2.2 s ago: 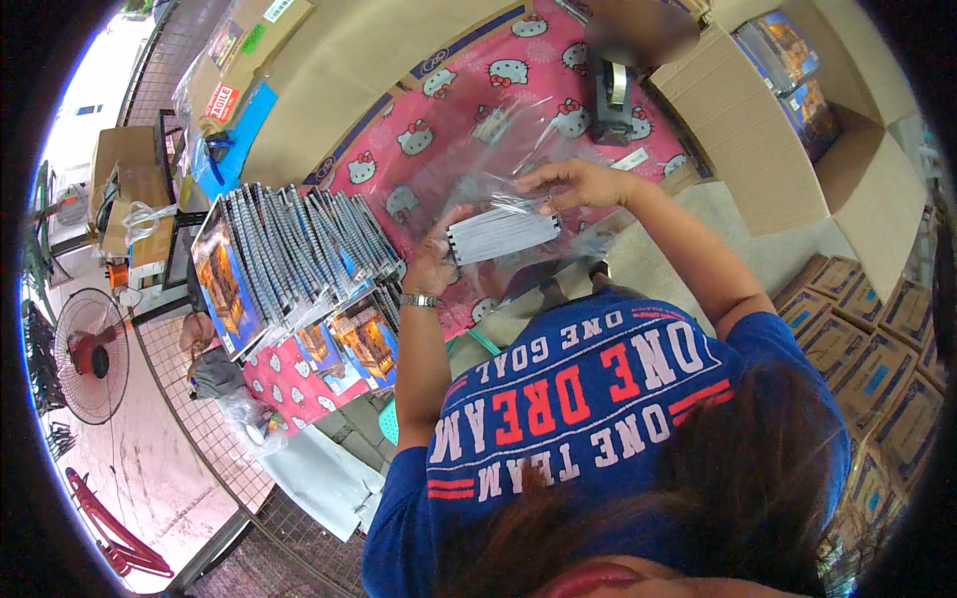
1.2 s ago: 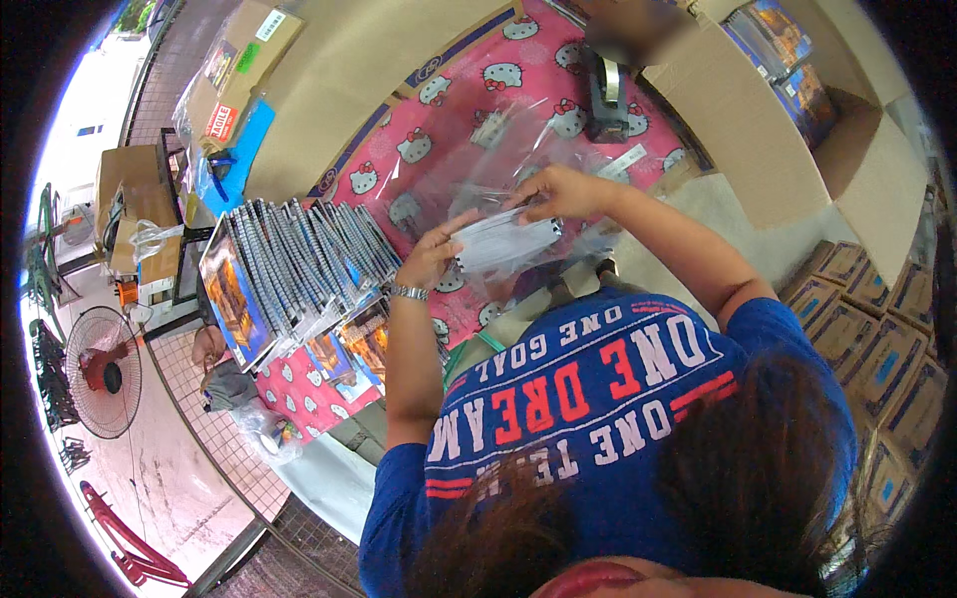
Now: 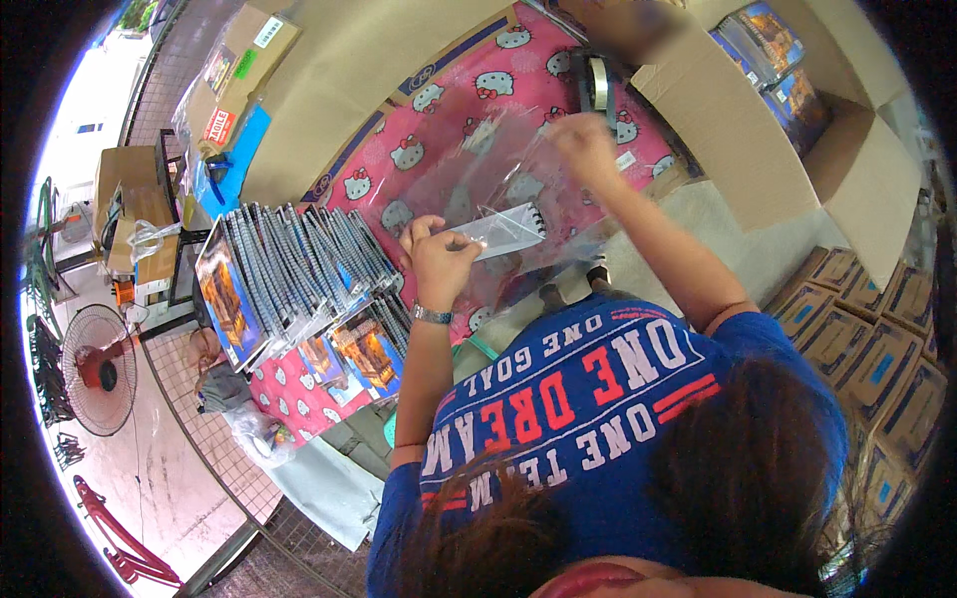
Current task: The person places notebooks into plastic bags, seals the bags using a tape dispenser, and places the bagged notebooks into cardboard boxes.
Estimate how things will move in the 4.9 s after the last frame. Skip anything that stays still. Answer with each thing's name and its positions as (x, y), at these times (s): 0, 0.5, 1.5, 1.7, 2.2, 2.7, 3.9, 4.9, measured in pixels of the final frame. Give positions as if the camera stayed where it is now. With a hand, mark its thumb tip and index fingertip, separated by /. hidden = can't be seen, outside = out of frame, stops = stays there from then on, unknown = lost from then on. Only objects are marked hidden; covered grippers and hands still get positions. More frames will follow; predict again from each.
plastic-wrapped stack of spiral notebooks: (493, 235) (490, 239) (488, 214) (635, 76) (805, 111) (733, 71) (734, 51) (734, 51)
stack of small spiral notebooks: (368, 348) (368, 348) (368, 348) (368, 348) (368, 348) (368, 348) (387, 357) (473, 247)
left hand: (480, 247)/(463, 243) (469, 234)/(462, 227) (419, 181)/(440, 181) (415, 161)/(455, 150) (447, 313)/(455, 307) (431, 327)/(428, 317) (380, 370)/(375, 363) (490, 277)/(459, 251)
right hand: (551, 138)/(557, 131) (612, 145)/(608, 154) (543, 236)/(533, 188) (675, 136)/(704, 76) (826, 93)/(848, 112) (751, 86)/(752, 102) (452, 337)/(425, 316) (521, 262)/(508, 211)

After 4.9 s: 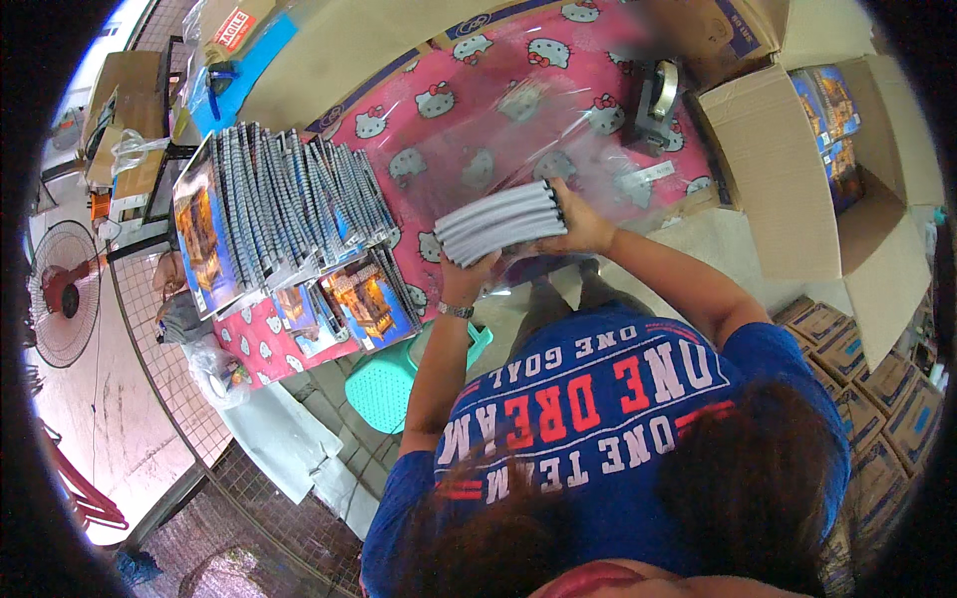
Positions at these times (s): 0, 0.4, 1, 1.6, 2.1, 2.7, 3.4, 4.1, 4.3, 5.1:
stack of small spiral notebooks: (501, 221) (505, 230) (507, 171) (507, 175) (509, 172) (513, 170) (513, 170) (513, 170) (513, 170) (503, 175)
clear plastic bag: hidden hidden (518, 185) (515, 197) (518, 191) (519, 185) (522, 186) (515, 177) (517, 173) (501, 168)
left hand: (500, 251)/(470, 215) (508, 253)/(480, 216) (462, 172)/(446, 159) (532, 288)/(533, 277) (537, 279)/(539, 271) (540, 277)/(540, 264) (494, 244)/(489, 240) (438, 236)/(444, 237) (441, 217)/(427, 209) (536, 233)/(527, 201)
right hand: (537, 243)/(536, 186) (550, 249)/(539, 182) (546, 146)/(567, 151) (544, 150)/(566, 170) (543, 152)/(566, 173) (600, 238)/(592, 228) (600, 194)/(592, 176) (583, 143)/(572, 104) (587, 135)/(586, 124) (470, 100)/(464, 90)

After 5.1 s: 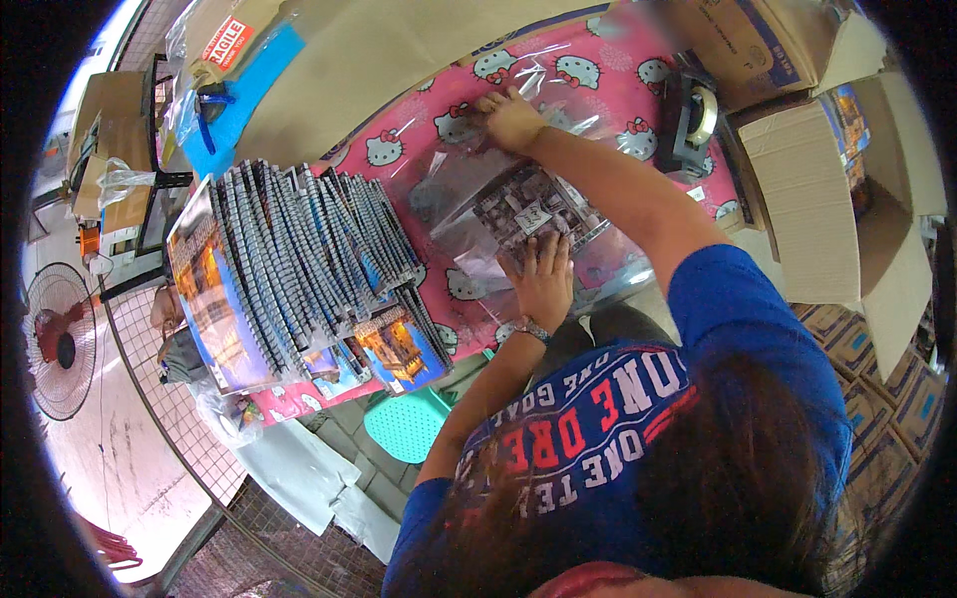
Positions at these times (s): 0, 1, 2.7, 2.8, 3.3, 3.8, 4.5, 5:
stack of small spiral notebooks: (535, 214) (549, 205) (534, 208) (531, 211) (534, 218) (598, 257) stops
clear plastic bag: (526, 202) (544, 201) (526, 200) (523, 204) (534, 208) (591, 249) stops
left hand: (567, 269)/(558, 237) (521, 224)/(508, 203) (557, 256)/(532, 223) (558, 257)/(533, 225) (484, 199)/(468, 203) (484, 218)/(518, 234) (560, 242)/(561, 221) (557, 243)/(554, 220)
right hand: (489, 130)/(481, 118) (619, 172)/(620, 148) (551, 225)/(546, 207) (551, 223)/(546, 207) (560, 245)/(553, 260) (669, 203)/(637, 211) (610, 246)/(595, 223) (602, 237)/(596, 223)

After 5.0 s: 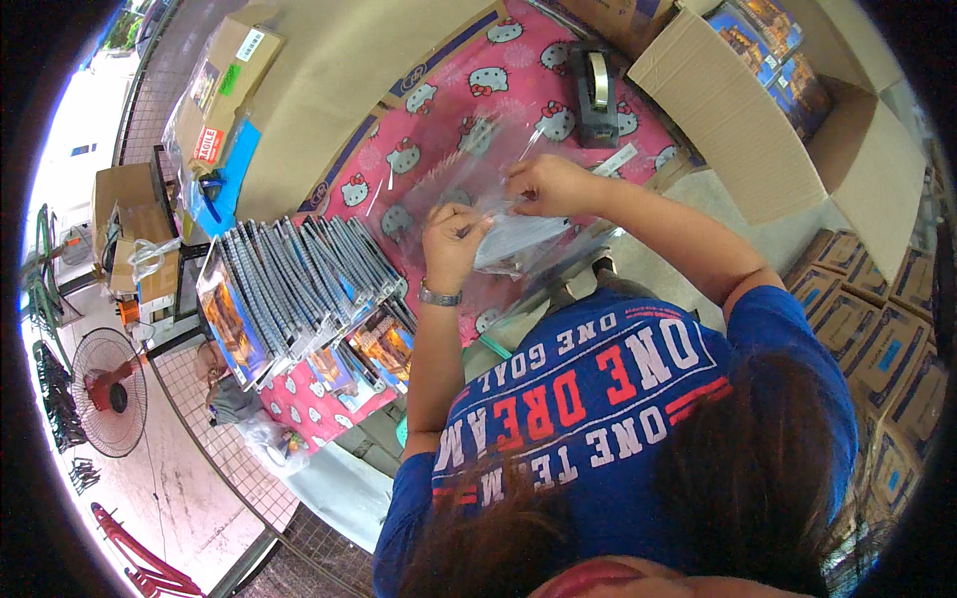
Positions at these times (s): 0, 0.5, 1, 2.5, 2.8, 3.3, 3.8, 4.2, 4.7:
stack of small spiral notebooks: (519, 236) (507, 236) (522, 221) (493, 240) (514, 233) (514, 228) (514, 230) (507, 227) (521, 214)
clear plastic bag: (516, 232) (507, 236) (522, 221) (493, 240) (514, 233) (514, 231) (514, 230) (507, 227) (521, 214)
left hand: (487, 229)/(480, 211) (504, 262)/(493, 239) (490, 230)/(478, 217) (474, 259)/(458, 230) (450, 230)/(463, 218) (473, 232)/(484, 205) (506, 245)/(497, 218) (500, 248)/(493, 238) (504, 226)/(484, 213)
right hand: (522, 214)/(517, 203) (536, 249)/(531, 226) (612, 115)/(608, 125) (562, 244)/(535, 185) (545, 208)/(530, 174) (552, 227)/(525, 199) (540, 234)/(525, 215) (533, 238)/(536, 224) (614, 116)/(609, 121)

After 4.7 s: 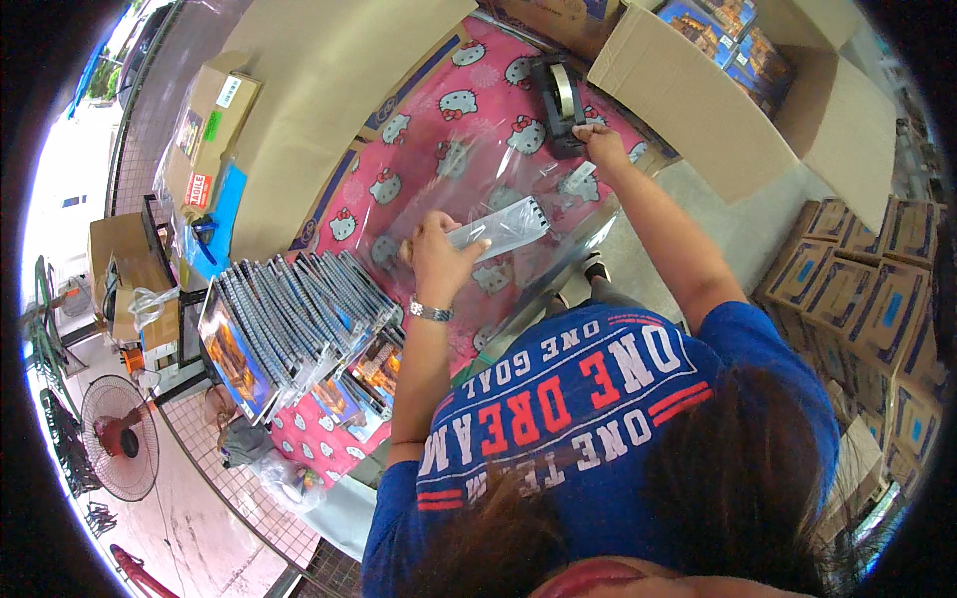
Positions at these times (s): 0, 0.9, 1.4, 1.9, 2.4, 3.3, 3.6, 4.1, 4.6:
stack of small spiral notebooks: (495, 232) (491, 233) (548, 117) (778, 43) (750, 49) (744, 53) stops
stack of small spiral notebooks: (375, 363) (375, 363) (375, 363) (375, 363) (396, 384) (418, 391) (432, 402) (449, 274) (475, 271)
clear plastic bag: (495, 232) (491, 233) (548, 117) (778, 43) (750, 49) (744, 53) stops
left hand: (482, 246)/(462, 237) (458, 227)/(446, 218) (384, 188)/(460, 165) (444, 271)/(463, 263) (407, 401)/(411, 400) (414, 404)/(421, 400) (429, 426)/(434, 409) (444, 338)/(429, 292) (493, 301)/(466, 284)
right hand: (575, 124)/(571, 129) (508, 220)/(498, 202) (597, 176)/(613, 102) (798, 39)/(821, 60) (695, 33)/(702, 43) (432, 385)/(442, 371) (467, 359)/(421, 368) (511, 271)/(486, 226) (523, 270)/(493, 222)

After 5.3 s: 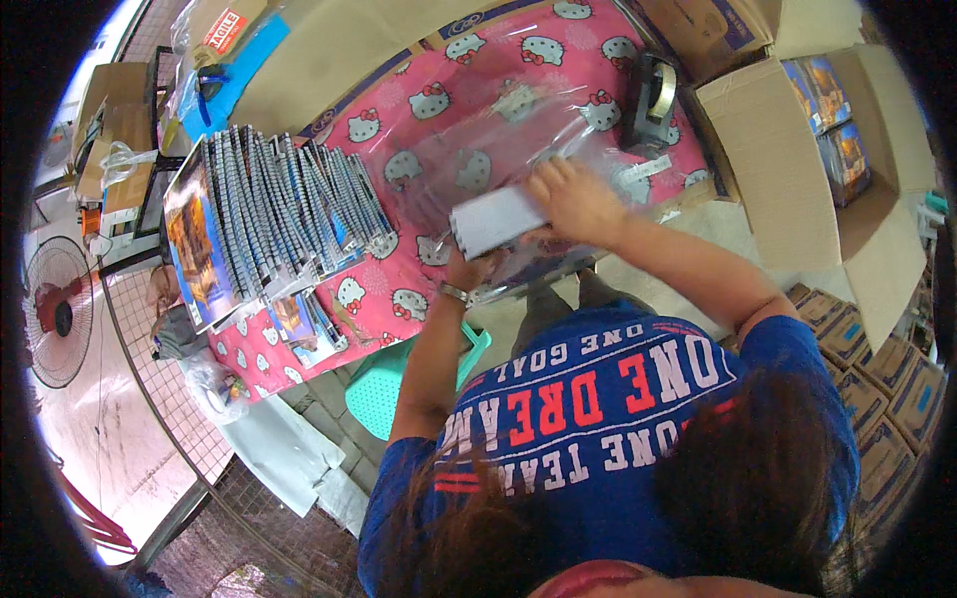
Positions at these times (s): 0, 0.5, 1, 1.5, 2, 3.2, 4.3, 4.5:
stack of small spiral notebooks: (501, 218) (508, 173) (498, 177) (510, 174) stops
clear plastic bag: hidden (513, 191) (508, 194) (518, 187) (514, 181) (501, 166) stops
left hand: (502, 264)/(493, 236) (544, 268)/(543, 258) (521, 264)/(521, 253) (516, 267)/(512, 260) (547, 246)/(531, 211) (526, 226)/(521, 204) (453, 234)/(447, 202) (490, 200)/(479, 175)
right hand: (530, 235)/(536, 177) (540, 153)/(575, 163) (527, 160)/(562, 170) (568, 248)/(558, 219) (576, 138)/(571, 131) (487, 117)/(474, 110) (513, 180)/(507, 173) (514, 195)/(506, 181)

